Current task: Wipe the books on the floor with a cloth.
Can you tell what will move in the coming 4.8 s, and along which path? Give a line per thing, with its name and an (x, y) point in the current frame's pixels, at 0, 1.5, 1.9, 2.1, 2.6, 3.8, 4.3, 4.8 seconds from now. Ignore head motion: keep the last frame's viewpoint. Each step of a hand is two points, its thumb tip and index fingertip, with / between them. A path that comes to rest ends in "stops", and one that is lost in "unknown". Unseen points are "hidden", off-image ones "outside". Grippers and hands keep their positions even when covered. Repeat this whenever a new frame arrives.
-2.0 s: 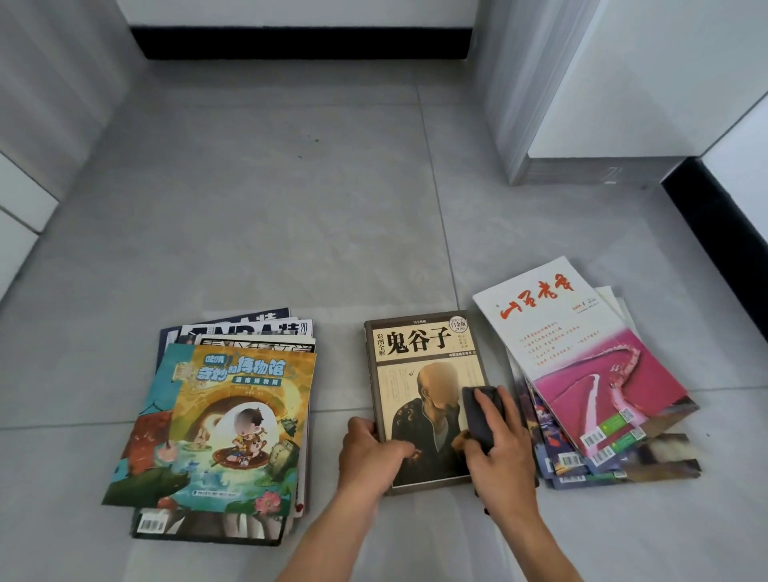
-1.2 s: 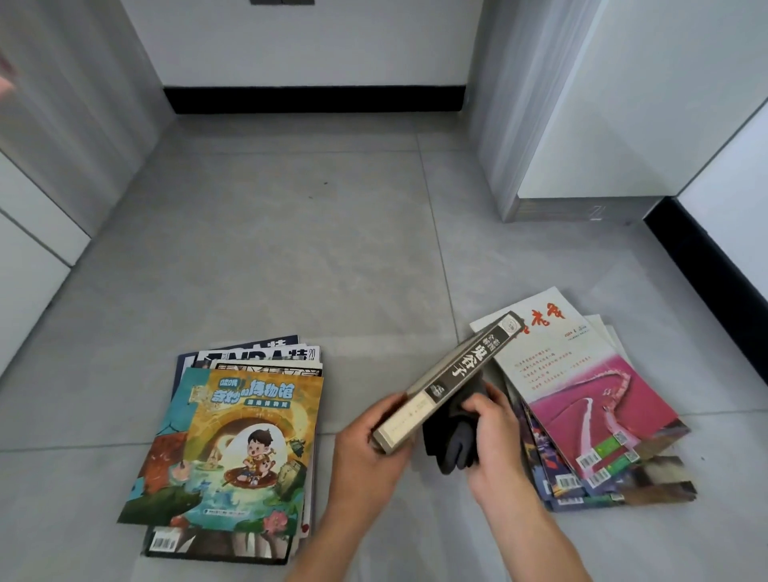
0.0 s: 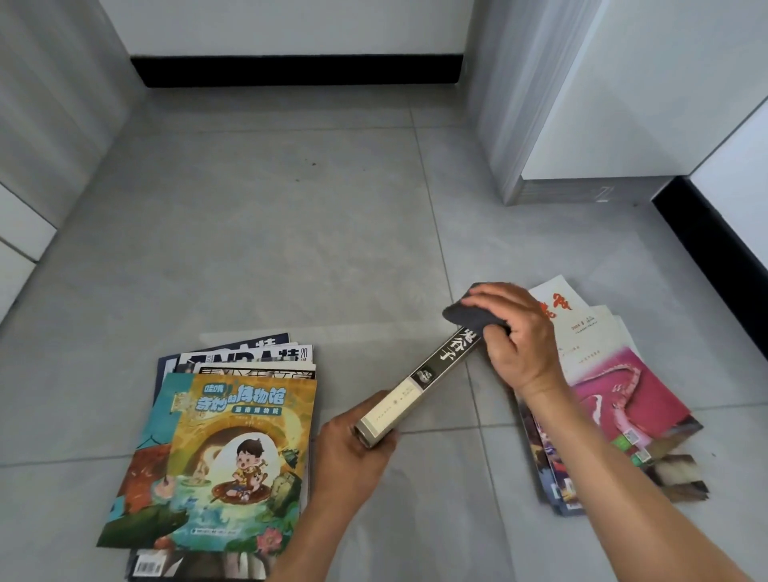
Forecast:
brown hardcover book: (428, 374) (459, 405) (446, 443) (427, 436) (422, 441) (421, 439) (427, 442) (438, 410)
dark gray cloth: (475, 313) (530, 409) (529, 449) (462, 423) (443, 412) (416, 472) (402, 495) (455, 363)
left hand: (395, 432)/(397, 395) (423, 493)/(450, 424) (415, 455)/(405, 446) (411, 452)/(398, 438) (388, 455)/(385, 443) (355, 423)/(379, 446) (388, 449)/(383, 448) (455, 442)/(445, 385)
right hand: (490, 321)/(467, 300) (486, 416)/(517, 374) (493, 451)/(496, 409) (452, 457)/(454, 410) (422, 425)/(432, 388) (417, 506)/(406, 460) (408, 526)/(397, 477) (430, 367)/(453, 315)

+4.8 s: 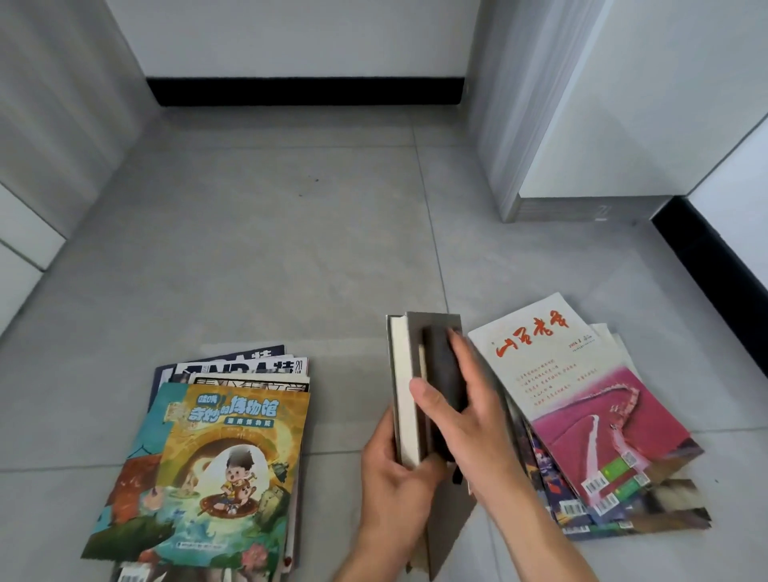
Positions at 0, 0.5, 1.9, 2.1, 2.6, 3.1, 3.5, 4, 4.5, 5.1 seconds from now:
brown hardcover book: (426, 426) (416, 404) (429, 359) (399, 380) (425, 372) (380, 377) (369, 379) (357, 382) (362, 426) (407, 455)
dark gray cloth: (443, 378) (513, 390) (340, 373) (472, 344) (455, 357) (445, 358) (463, 397) (480, 406) (468, 458) (542, 553)
left hand: (443, 459)/(435, 400) (422, 421)/(362, 345) (371, 382)/(379, 382) (391, 394)/(386, 353) (415, 355)/(419, 333) (377, 385)/(367, 350) (372, 380)/(366, 345) (331, 385)/(327, 350) (364, 350)/(356, 313) (359, 451)/(376, 395)
right hand: (416, 381)/(443, 330) (463, 414)/(476, 354) (337, 384)/(337, 367) (458, 334)/(455, 320) (439, 343)/(438, 325) (424, 345)/(422, 323) (439, 372)/(432, 362) (459, 387)/(457, 373) (405, 452)/(416, 429) (468, 478)/(452, 490)

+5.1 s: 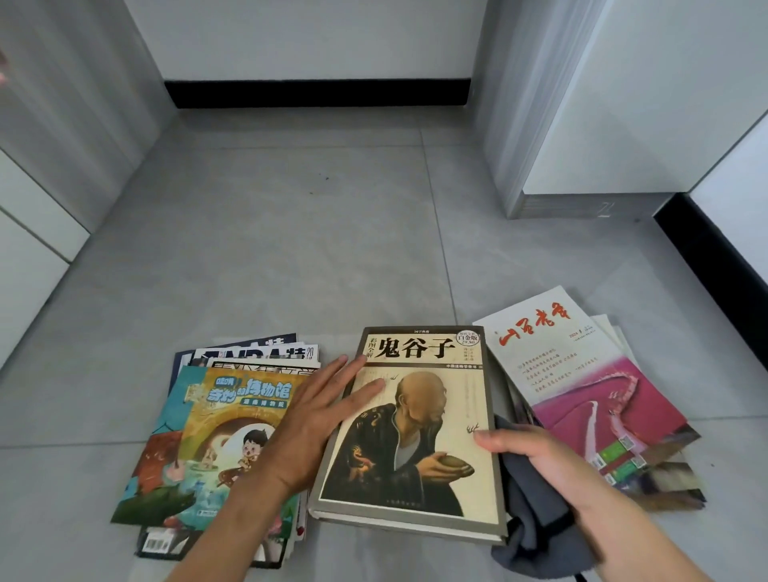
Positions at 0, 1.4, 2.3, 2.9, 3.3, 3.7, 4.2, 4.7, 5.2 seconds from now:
brown hardcover book: (414, 426) (389, 367) (541, 351) (598, 380) (568, 370) stops
yellow and teal children's book: (221, 446) (221, 446) (221, 446) (221, 446) (236, 448) (288, 417) (415, 439) (427, 438) (428, 433)
dark gray cloth: (538, 510) (525, 462) (583, 499) (616, 512) (456, 510) (437, 491) (445, 437) (421, 433) (394, 400)
left hand: (369, 426)/(385, 374) (374, 382)/(358, 348) (460, 413)/(492, 375) (402, 413)/(417, 385) (233, 424)/(172, 423) (227, 384)/(227, 390) (362, 435)/(359, 429) (368, 443)/(358, 439) (371, 441)/(358, 440)
right hand: (470, 443)/(456, 458) (514, 431)/(507, 416) (601, 417)/(573, 399) (611, 444)/(632, 458) (455, 450)/(443, 455) (445, 474)/(442, 468) (421, 452)/(425, 427) (401, 447)/(410, 414) (388, 423)/(386, 395)

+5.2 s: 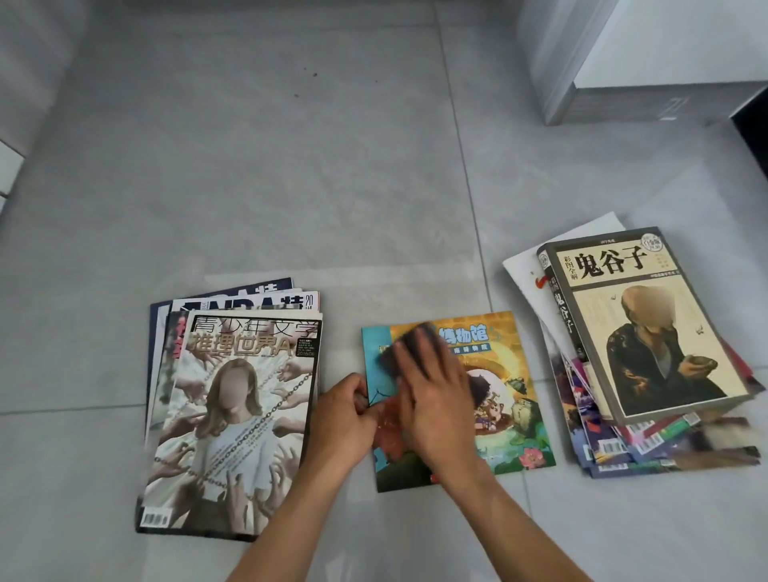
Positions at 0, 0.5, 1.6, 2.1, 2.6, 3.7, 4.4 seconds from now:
dark gray cloth: (410, 355) (404, 352) (406, 338) (382, 344) (390, 362) (392, 458) (373, 386)
left hand: (385, 402)/(371, 403) (390, 400)/(366, 389) (383, 404)/(373, 360) (377, 414)/(365, 360) (377, 408)/(370, 336) (380, 390)/(377, 337) (362, 349)/(382, 341)
right hand: (404, 382)/(401, 349) (398, 376)/(400, 338) (412, 360)/(400, 332) (387, 375)/(369, 346) (412, 396)/(394, 363) (401, 496)/(373, 458) (379, 398)/(355, 367)

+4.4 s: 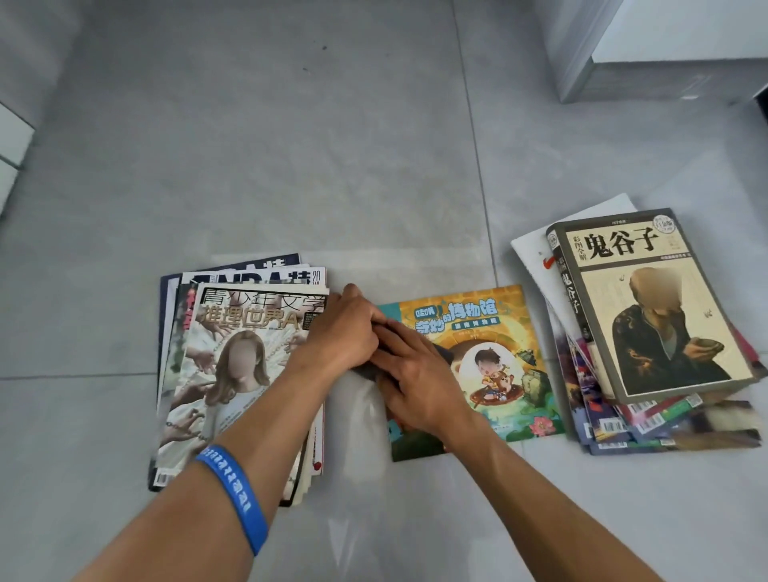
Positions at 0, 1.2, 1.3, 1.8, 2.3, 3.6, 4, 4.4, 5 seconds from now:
yellow and teal children's book: (466, 370) (471, 369) (473, 368) (475, 382) (472, 383) (447, 356) (468, 368) (457, 433) (424, 397)
dark gray cloth: (378, 360) (420, 319) (438, 316) (500, 423) (456, 378) (600, 329) (612, 350) (574, 364) (571, 343)
left hand: (368, 325)/(388, 318) (412, 374)/(382, 299) (413, 373)/(384, 298) (408, 382)/(382, 309) (424, 381)/(426, 360) (380, 325)/(391, 312) (404, 397)/(406, 365) (451, 377)/(454, 370) (411, 345)/(412, 348)
right hand: (384, 372)/(361, 342) (424, 347)/(420, 313) (443, 339)/(437, 306) (472, 438)/(486, 400) (437, 393)/(454, 351) (583, 318)/(589, 277) (586, 336)/(589, 299) (546, 354)/(526, 316) (552, 359)/(523, 317)

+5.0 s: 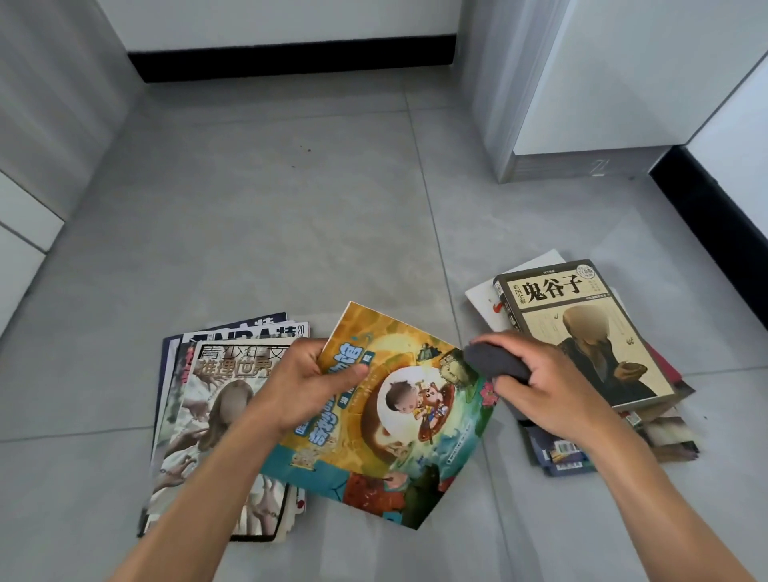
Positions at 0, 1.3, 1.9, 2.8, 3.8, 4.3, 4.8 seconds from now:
yellow and teal children's book: (384, 414) (428, 436) (404, 349) (430, 414) (431, 413) (446, 408) (404, 334)
dark gray cloth: (496, 361) (454, 344) (526, 381) (446, 411) (462, 369) (456, 460) (490, 411)
left hand: (372, 372)/(373, 374) (429, 383)/(424, 381) (362, 324)/(361, 310) (375, 437)/(371, 447) (368, 432)/(365, 445) (401, 436)/(400, 420) (375, 332)/(383, 314)
right hand: (484, 376)/(457, 344) (443, 367)/(424, 326) (515, 386)/(500, 362) (423, 430)/(432, 405) (443, 389)/(449, 357) (431, 501)/(447, 432) (493, 395)/(500, 373)

